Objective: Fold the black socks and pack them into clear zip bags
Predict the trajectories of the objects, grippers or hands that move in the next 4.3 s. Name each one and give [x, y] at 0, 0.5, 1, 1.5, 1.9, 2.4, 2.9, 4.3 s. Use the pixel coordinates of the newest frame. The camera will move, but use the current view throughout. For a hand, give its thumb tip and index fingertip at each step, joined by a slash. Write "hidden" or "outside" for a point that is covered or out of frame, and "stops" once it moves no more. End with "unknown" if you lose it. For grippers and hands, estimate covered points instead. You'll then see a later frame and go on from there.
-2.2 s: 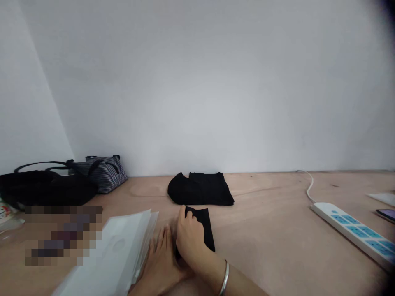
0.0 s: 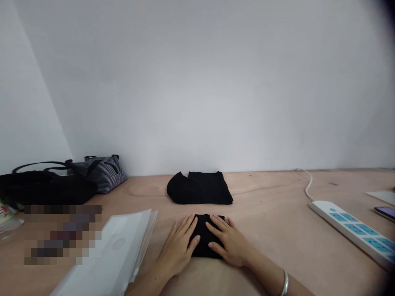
black sock: [206, 235] [218, 224] [221, 225] [225, 223] [216, 233] [215, 234] [208, 262] [205, 244]
clear zip bag with logo: [109, 253] [109, 253] [165, 248] [186, 238] [185, 239] [185, 237] [202, 225] [203, 225]
left hand: [198, 236]/[198, 218] [141, 232]/[135, 241] [183, 220]/[180, 231] [200, 229]/[202, 233] [200, 229]/[203, 230] [200, 221]/[204, 229] [207, 242]/[211, 242] [193, 257]/[199, 236]
right hand: [211, 246]/[207, 224] [218, 231]/[216, 216] [216, 251]/[211, 218] [221, 227]/[215, 217] [211, 234]/[204, 223] [202, 245]/[197, 224] [214, 257]/[219, 247] [225, 257]/[213, 238]

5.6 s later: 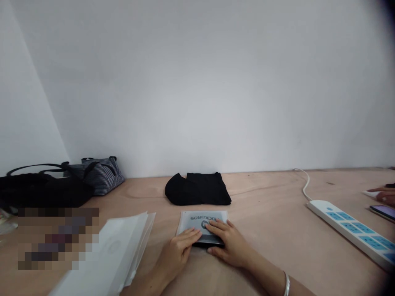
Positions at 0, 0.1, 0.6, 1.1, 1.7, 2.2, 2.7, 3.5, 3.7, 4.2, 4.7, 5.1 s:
black sock: [204, 234] [204, 232] [205, 229] [202, 228] [205, 230] [204, 229] [217, 233] [268, 218] stops
clear zip bag with logo: [203, 227] [204, 226] [205, 227] [204, 227] [204, 228] [204, 227] [217, 231] [270, 217] stops
black sock: [199, 189] [199, 189] [199, 189] [199, 189] [199, 189] [199, 189] [199, 189] [199, 189] [198, 188] [196, 190] [205, 247] [202, 247]
left hand: [192, 242]/[205, 233] [192, 245]/[199, 227] [173, 243]/[183, 243] [173, 246]/[182, 247] [189, 245]/[195, 223] [200, 237]/[196, 219] [180, 219]/[183, 215] [187, 213]/[189, 207] [187, 207]/[186, 201] [187, 206]/[186, 200] [184, 262]/[186, 253] [195, 252]/[195, 229]
right hand: [210, 254]/[205, 225] [211, 249]/[206, 225] [179, 249]/[181, 245] [214, 244]/[216, 252] [220, 252]/[216, 229] [204, 252]/[199, 221] [202, 277]/[198, 237] [225, 207]/[222, 201] [220, 202]/[218, 206] [221, 206]/[219, 206] [229, 263]/[229, 256] [215, 249]/[212, 225]

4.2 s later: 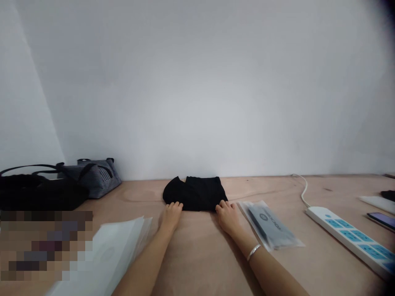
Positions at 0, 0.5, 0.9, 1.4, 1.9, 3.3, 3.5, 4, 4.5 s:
black sock: [196, 194] [205, 255] [202, 255] [200, 255] [201, 266] [199, 247] [198, 247] [208, 243] [215, 242]
left hand: [185, 210]/[184, 204] [182, 270]/[184, 261] [193, 259]/[194, 235] outside unknown
right hand: [221, 210]/[218, 211] [229, 272]/[229, 264] [214, 257]/[212, 231] outside/[225, 280] outside [198, 255]/[196, 232] [184, 266]/[185, 235] [187, 255]/[186, 232] [231, 236]/[236, 214]

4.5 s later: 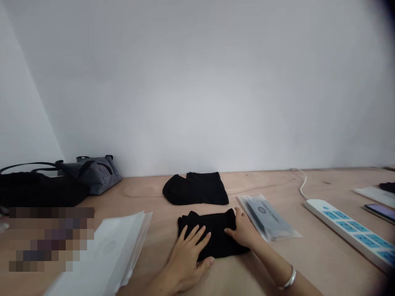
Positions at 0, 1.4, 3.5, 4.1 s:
black sock: [212, 235] [204, 239] [216, 234] [222, 224]
clear zip bag with logo: [102, 254] [102, 254] [100, 253] [182, 246]
left hand: [211, 260]/[214, 233] [202, 262]/[207, 231] [130, 233]/[124, 245] [198, 231]/[198, 238]
right hand: [229, 230]/[234, 209] [211, 262]/[206, 230] [208, 266]/[207, 224] [218, 228]/[213, 214]

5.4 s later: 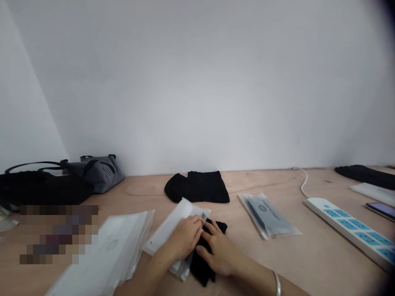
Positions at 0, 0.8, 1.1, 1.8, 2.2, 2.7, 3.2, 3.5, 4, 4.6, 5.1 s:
black sock: [208, 251] [202, 250] [202, 250] [201, 245] [200, 245] [201, 240] [200, 232] [200, 231] [202, 230] [203, 233] [202, 233]
clear zip bag with logo: [177, 235] [186, 225] [193, 224] [196, 223] [197, 224] [200, 228] [200, 229] stops
left hand: [202, 229]/[206, 232] [206, 276]/[208, 233] [197, 254]/[206, 232] [193, 255]/[200, 232] [195, 268]/[200, 233] [191, 250]/[198, 231] [187, 242]/[202, 228] [179, 258]/[188, 231] [165, 252]/[175, 249] [169, 252]/[179, 251] [200, 248]/[201, 222]
right hand: [199, 249]/[195, 230] [215, 260]/[202, 231] [213, 258]/[205, 236] [218, 259]/[208, 233] [215, 258]/[205, 239] [217, 251]/[209, 237] [223, 246]/[201, 231] [207, 260]/[197, 235] [170, 254]/[171, 254] [236, 249]/[239, 252] [209, 264]/[200, 223]

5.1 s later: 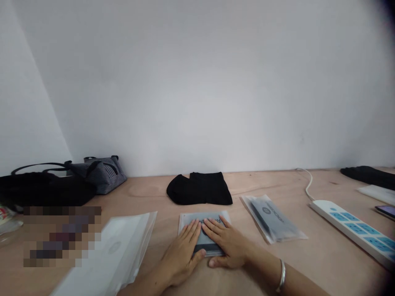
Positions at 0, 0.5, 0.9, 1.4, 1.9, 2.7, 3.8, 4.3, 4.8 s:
black sock: [206, 236] [207, 233] [267, 206] [279, 217] stops
clear zip bag with logo: [206, 234] [207, 231] [267, 204] [281, 216] stops
black sock: [199, 188] [199, 188] [199, 188] [199, 188] [199, 188] [205, 233] [203, 254] [203, 231] [202, 231]
left hand: [203, 251]/[204, 224] [182, 225]/[187, 217] [188, 229]/[191, 220] [196, 229]/[193, 217] [188, 212]/[187, 204] [200, 246]/[198, 226] unknown
right hand: [212, 268]/[203, 225] [212, 244]/[198, 233] [254, 207]/[247, 192] [221, 221]/[216, 217] [216, 210]/[214, 204] [216, 241]/[212, 219] outside/[252, 294] [237, 212]/[225, 208] [208, 237]/[207, 219]

